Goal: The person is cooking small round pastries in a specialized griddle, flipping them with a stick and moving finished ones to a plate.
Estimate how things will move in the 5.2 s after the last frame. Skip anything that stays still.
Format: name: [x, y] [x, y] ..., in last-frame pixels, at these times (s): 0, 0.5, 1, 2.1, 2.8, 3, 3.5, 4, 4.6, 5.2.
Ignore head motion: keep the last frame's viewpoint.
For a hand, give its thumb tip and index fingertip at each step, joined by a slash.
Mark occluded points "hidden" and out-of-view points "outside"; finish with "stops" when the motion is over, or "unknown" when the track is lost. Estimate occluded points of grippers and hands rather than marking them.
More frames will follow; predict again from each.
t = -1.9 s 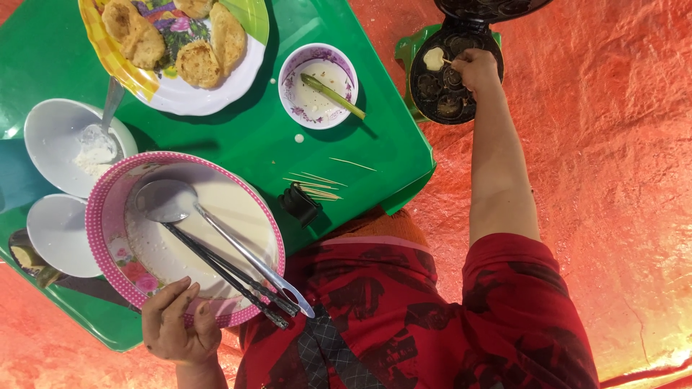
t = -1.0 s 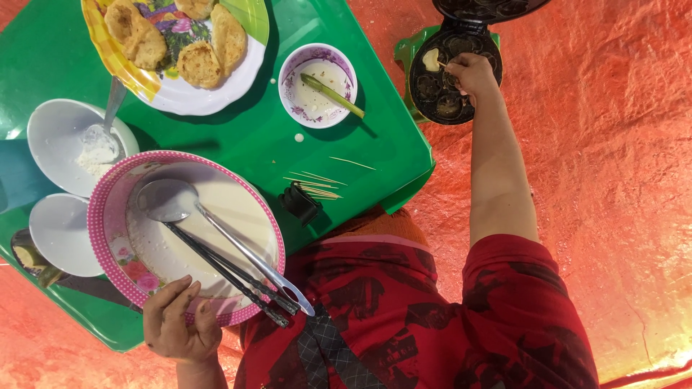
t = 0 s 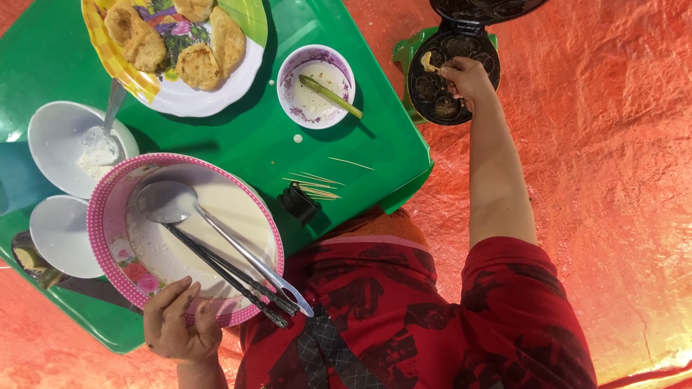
small round golden pastry: [427, 62] [426, 61] [425, 62] [426, 62] [426, 62] [427, 62] [429, 60] [440, 48] [459, 25] outside
wooden toothpick: [436, 69] [435, 70] [434, 72] [435, 72] [437, 73] [438, 72] [442, 65] [449, 59] [473, 45] outside
left hand: [202, 304]/[194, 287] [202, 304]/[193, 288] [202, 304]/[193, 287] [201, 304]/[193, 288] [200, 303]/[194, 287] [201, 303]/[194, 287] [201, 303]/[193, 287] [200, 304]/[191, 287] [197, 296]/[193, 282] [185, 298]/[177, 288]
right hand: [441, 69]/[443, 72] [439, 71]/[442, 73] [440, 73]/[440, 73] [443, 73]/[443, 77] [444, 74]/[444, 79] [444, 74]/[444, 78] [448, 66]/[447, 71] [455, 61]/[450, 65] [480, 52]/[491, 62] outside

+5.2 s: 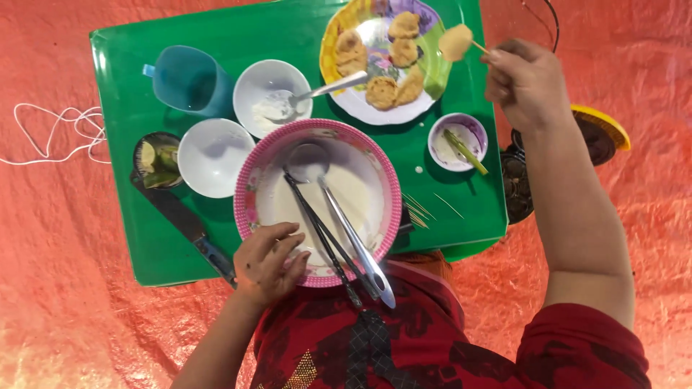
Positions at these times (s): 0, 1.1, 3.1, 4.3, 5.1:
small round golden pastry: [455, 42] hidden [382, 69] stops
wooden toothpick: [479, 46] hidden [392, 112] stops
green stalk brush: [465, 151] [465, 151] [465, 151] [465, 159] [575, 193]
left hand: [306, 251]/[300, 240] [293, 250]/[290, 239] [306, 257]/[301, 242] [286, 262]/[283, 245] [298, 257]/[288, 243]
right hand: [490, 55]/[495, 63] [380, 67]/[377, 64] outside [469, 171]/[470, 163] [586, 207]/[590, 199]

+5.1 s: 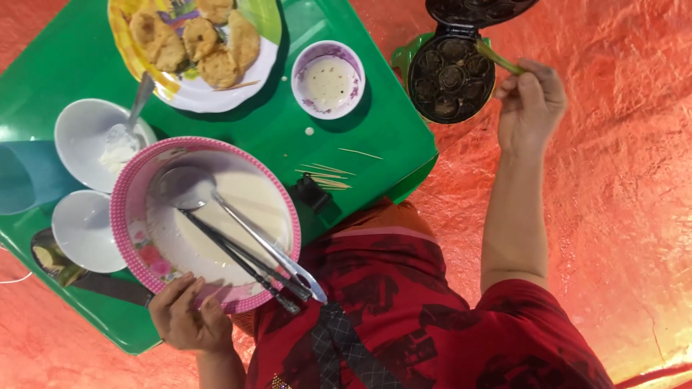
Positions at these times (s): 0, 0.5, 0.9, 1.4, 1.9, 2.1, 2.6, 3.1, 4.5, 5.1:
green stalk brush: [502, 62] [457, 58] [467, 60] [460, 50] [468, 50] [472, 52] [440, 62] [438, 64] [350, 83] [495, 60]
right hand: [518, 73]/[517, 63] [466, 60]/[463, 56] [474, 62]/[472, 61] [466, 53]/[463, 52] [475, 49]/[473, 47] [481, 53]/[480, 52] [448, 61]/[447, 60] [444, 66]/[443, 65] [360, 85]/[361, 79] [509, 68]/[505, 67]

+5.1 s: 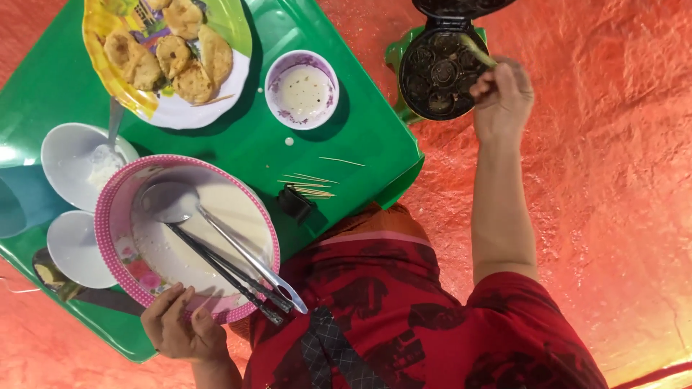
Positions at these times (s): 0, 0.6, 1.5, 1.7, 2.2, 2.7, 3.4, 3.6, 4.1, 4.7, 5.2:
green stalk brush: [483, 56] [435, 62] [449, 78] [454, 74] [452, 72] [456, 52] [312, 101] [311, 100] [473, 77] [474, 67] [476, 68]
right hand: [495, 65]/[492, 63] [442, 62]/[443, 63] [457, 78]/[456, 77] [461, 76]/[462, 76] [462, 79]/[459, 78] [466, 63]/[467, 61] [320, 104]/[324, 101] [320, 102]/[327, 97] [505, 86]/[499, 83] [487, 64]/[488, 68] [487, 70]/[484, 72]

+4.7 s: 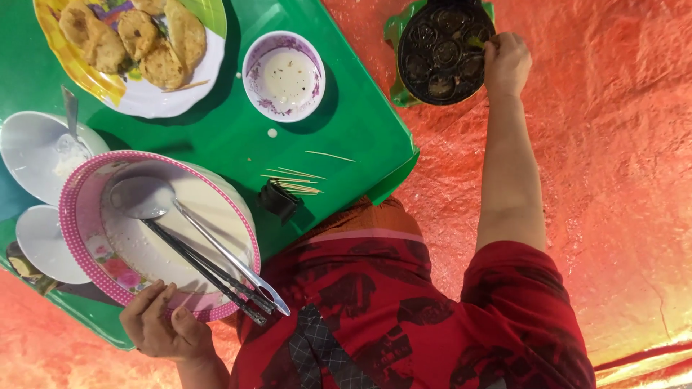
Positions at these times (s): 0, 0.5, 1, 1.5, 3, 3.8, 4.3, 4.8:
green stalk brush: [480, 44] [482, 45] [485, 72] [472, 80] [459, 63] [303, 89] [451, 59] [456, 91]
right hand: [494, 42]/[494, 45] [493, 48]/[490, 50] [502, 70]/[497, 71] [485, 83]/[481, 85] [477, 68]/[476, 65] [318, 90]/[322, 85] [483, 65]/[483, 58] [470, 90]/[469, 91]

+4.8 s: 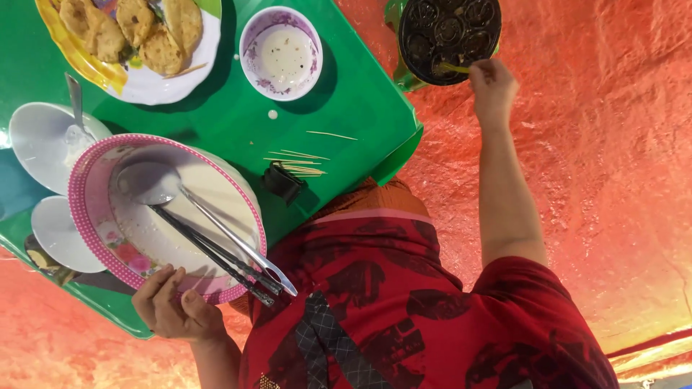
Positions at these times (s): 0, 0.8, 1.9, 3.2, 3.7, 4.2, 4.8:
green stalk brush: [458, 69] [458, 69] [429, 52] [285, 63] [478, 12] [430, 42] [424, 48]
right hand: [474, 67]/[472, 69] [459, 73]/[460, 77] [433, 50]/[437, 52] [294, 62]/[306, 62] [510, 13]/[506, 17] [440, 38]/[442, 40] [433, 47]/[434, 49]

